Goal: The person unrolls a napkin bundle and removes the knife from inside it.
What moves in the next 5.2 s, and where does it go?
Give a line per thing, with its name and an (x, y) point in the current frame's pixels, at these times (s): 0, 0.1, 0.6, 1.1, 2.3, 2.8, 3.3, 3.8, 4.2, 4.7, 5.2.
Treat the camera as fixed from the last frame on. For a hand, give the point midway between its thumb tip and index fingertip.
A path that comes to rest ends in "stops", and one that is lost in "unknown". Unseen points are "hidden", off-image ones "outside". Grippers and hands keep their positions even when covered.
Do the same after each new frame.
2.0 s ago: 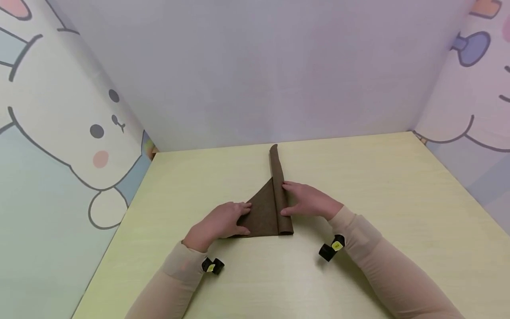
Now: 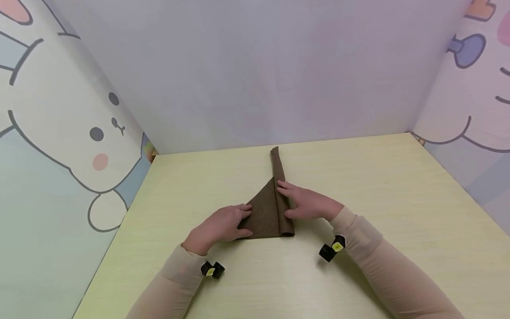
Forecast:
brown cloth napkin: (270, 207) (270, 208) (270, 207) (270, 206) (265, 207) (263, 207) (261, 205) stops
left hand: (251, 225) (252, 225) (262, 216) (267, 217) (261, 219) (255, 219) (251, 219) unknown

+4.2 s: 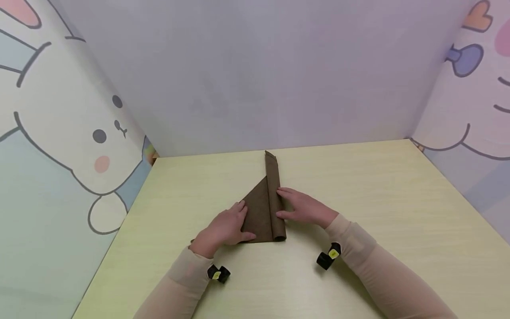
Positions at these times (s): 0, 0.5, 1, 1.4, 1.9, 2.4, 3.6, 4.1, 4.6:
right hand: (277, 204) (278, 203) (267, 205) (264, 208) unknown

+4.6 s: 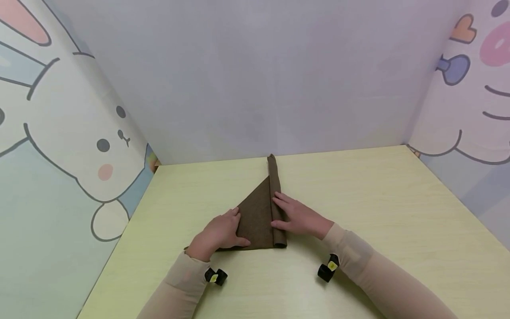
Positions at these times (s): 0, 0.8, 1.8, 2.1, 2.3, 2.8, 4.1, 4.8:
left hand: (244, 230) (241, 230) (240, 230) (240, 230) (242, 229) (258, 229) unknown

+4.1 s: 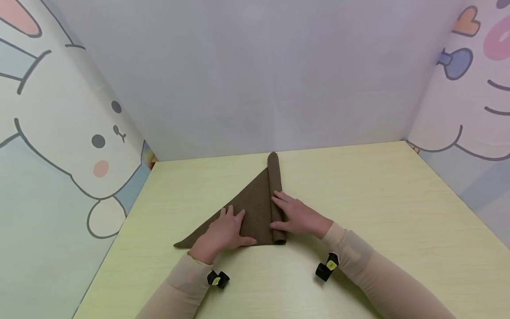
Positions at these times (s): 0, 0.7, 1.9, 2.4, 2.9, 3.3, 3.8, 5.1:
right hand: (272, 213) (272, 212) (278, 211) (271, 211) (265, 211) (271, 211) (276, 210) (291, 208)

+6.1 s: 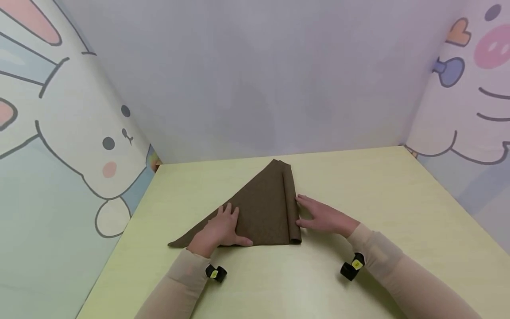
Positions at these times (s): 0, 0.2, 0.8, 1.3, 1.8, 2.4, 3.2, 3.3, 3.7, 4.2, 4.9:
left hand: (244, 227) (245, 226) (257, 224) stops
right hand: (297, 210) (296, 210) (281, 211) (278, 215) (282, 216) unknown

